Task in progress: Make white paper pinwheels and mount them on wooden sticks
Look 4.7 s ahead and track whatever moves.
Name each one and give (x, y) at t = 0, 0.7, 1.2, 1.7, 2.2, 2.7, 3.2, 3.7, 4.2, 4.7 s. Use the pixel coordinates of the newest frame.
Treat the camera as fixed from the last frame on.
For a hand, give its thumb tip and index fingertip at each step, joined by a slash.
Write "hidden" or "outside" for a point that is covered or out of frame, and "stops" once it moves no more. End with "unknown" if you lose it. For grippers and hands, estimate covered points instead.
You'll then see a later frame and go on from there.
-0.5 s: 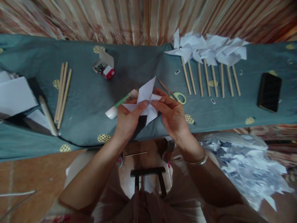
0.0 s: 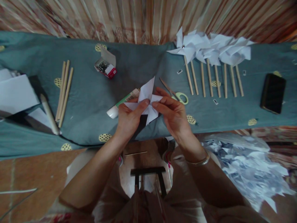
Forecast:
white paper pinwheel: (147, 103) (149, 104) (149, 106) (147, 106) (150, 111) (149, 108) (149, 107) (148, 105) (148, 103) (147, 101)
left hand: (152, 99)/(149, 101) (153, 102)/(150, 103) (154, 108)/(151, 104) (152, 106)/(149, 103) (156, 115)/(151, 108) (154, 111)/(149, 105) (153, 110)/(148, 103) (150, 108)/(146, 102) (151, 109)/(145, 102) (150, 106)/(145, 98)
right hand: (151, 104)/(158, 107) (152, 105)/(159, 109) (153, 105)/(160, 110) (161, 102)/(165, 103) (154, 112)/(157, 107) (151, 109)/(158, 107) (150, 108)/(157, 107) (153, 104)/(155, 104) (152, 102)/(155, 103) (157, 98)/(153, 105)

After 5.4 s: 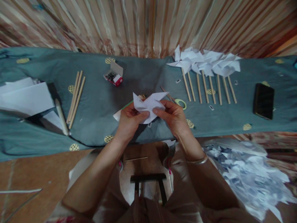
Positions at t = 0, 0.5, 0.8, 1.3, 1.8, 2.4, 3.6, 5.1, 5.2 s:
right hand: (153, 111)/(155, 107) (154, 108)/(157, 102) (162, 103)/(166, 100) (152, 112)/(154, 110) (154, 113)/(154, 111) (152, 114)/(154, 112) (160, 109)/(158, 109) (157, 108)/(158, 105) (156, 108)/(158, 104)

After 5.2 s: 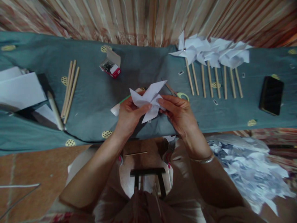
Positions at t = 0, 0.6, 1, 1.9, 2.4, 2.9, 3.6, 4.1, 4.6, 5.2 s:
white paper pinwheel: (148, 101) (148, 102) (150, 106) (147, 112) (108, 96) (108, 99) (126, 107) (129, 107) (140, 111) (139, 111)
left hand: (154, 106)/(149, 95) (152, 105)/(149, 95) (155, 109)/(151, 100) (153, 115)/(148, 106) (115, 101)/(108, 96) (115, 104)/(109, 101) (129, 110)/(124, 101) (131, 110)/(126, 101) (142, 117)/(137, 110) (141, 118)/(137, 111)
right hand: (157, 101)/(158, 98) (156, 102)/(157, 99) (151, 108)/(152, 106) (150, 114)/(151, 112) (167, 99)/(163, 99) (157, 101)/(152, 104) (146, 113)/(144, 114) (151, 112)/(149, 114) (157, 113)/(148, 112) (155, 114)/(149, 114)

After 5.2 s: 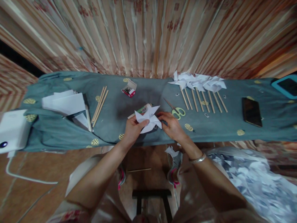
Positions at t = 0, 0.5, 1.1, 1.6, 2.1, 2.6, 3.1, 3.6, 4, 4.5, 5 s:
white paper pinwheel: (149, 118) (151, 120) (153, 121) (154, 121) (154, 122) (154, 122) (149, 118) (144, 113) (144, 115) (148, 116) (151, 118)
left hand: (151, 121)/(147, 118) (154, 122)/(150, 119) (155, 125)/(151, 118) (156, 125)/(152, 119) (156, 125)/(153, 118) (156, 125)/(153, 118) (152, 120)/(147, 115) (147, 116)/(142, 111) (148, 117)/(143, 111) (150, 117)/(147, 112) (155, 120)/(152, 117)
right hand: (161, 122)/(155, 122) (157, 120)/(156, 120) (157, 121)/(158, 122) (157, 122)/(160, 125) (158, 123)/(160, 125) (157, 123)/(159, 125) (173, 112)/(172, 113) (163, 117)/(159, 118) (160, 120)/(158, 122) (163, 119)/(161, 120) (157, 122)/(156, 121)

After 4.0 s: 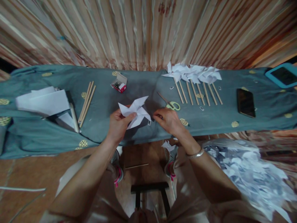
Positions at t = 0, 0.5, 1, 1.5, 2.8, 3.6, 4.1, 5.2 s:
white paper pinwheel: (135, 112) (139, 113) (143, 115) (143, 116) (143, 118) (143, 116) stops
small metal thumbtack: (153, 115) (155, 113) (147, 117) (146, 117) (147, 118) hidden hidden hidden
left hand: (139, 114)/(134, 108) (141, 114)/(138, 108) (147, 117)/(144, 113) (147, 118)/(144, 112) (149, 119)/(146, 112) (148, 118)/(144, 113) stops
right hand: (154, 116)/(152, 118) (156, 115)/(153, 117) (149, 118)/(148, 118) (149, 118)/(147, 118) (148, 119)/(148, 119) (146, 119)/(146, 114) (145, 118)/(147, 118) (145, 117)/(147, 117)

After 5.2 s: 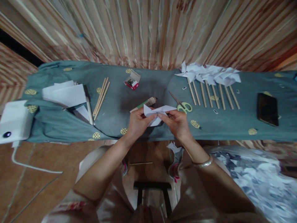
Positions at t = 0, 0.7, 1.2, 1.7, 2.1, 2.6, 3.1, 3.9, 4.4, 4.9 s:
white paper pinwheel: (157, 114) (156, 115) (157, 115) (156, 113) (156, 111) (161, 108) (160, 108) (165, 109) (166, 120) (169, 122)
wooden stick: (102, 101) (102, 101) (102, 101) (102, 101) (102, 101) (102, 101) (104, 95) (139, 110) (153, 123) (156, 131)
small metal thumbtack: hidden hidden hidden (156, 114) (156, 112) (161, 109) (161, 109) (166, 109) hidden hidden
left hand: (159, 115)/(156, 112) (159, 115)/(156, 112) (159, 116)/(156, 112) (158, 114)/(155, 110) (158, 112)/(156, 108) (108, 94)/(109, 92) (104, 102)/(105, 98) (140, 115)/(139, 114) (153, 126)/(152, 128) (157, 129)/(156, 139)
right hand: (157, 115)/(158, 115) (157, 115)/(158, 115) (157, 115)/(159, 117) (156, 114)/(156, 115) (157, 112)/(156, 112) (162, 108)/(161, 108) (162, 109)/(160, 107) (168, 110)/(166, 109) (171, 120)/(167, 121) (176, 121)/(171, 118)

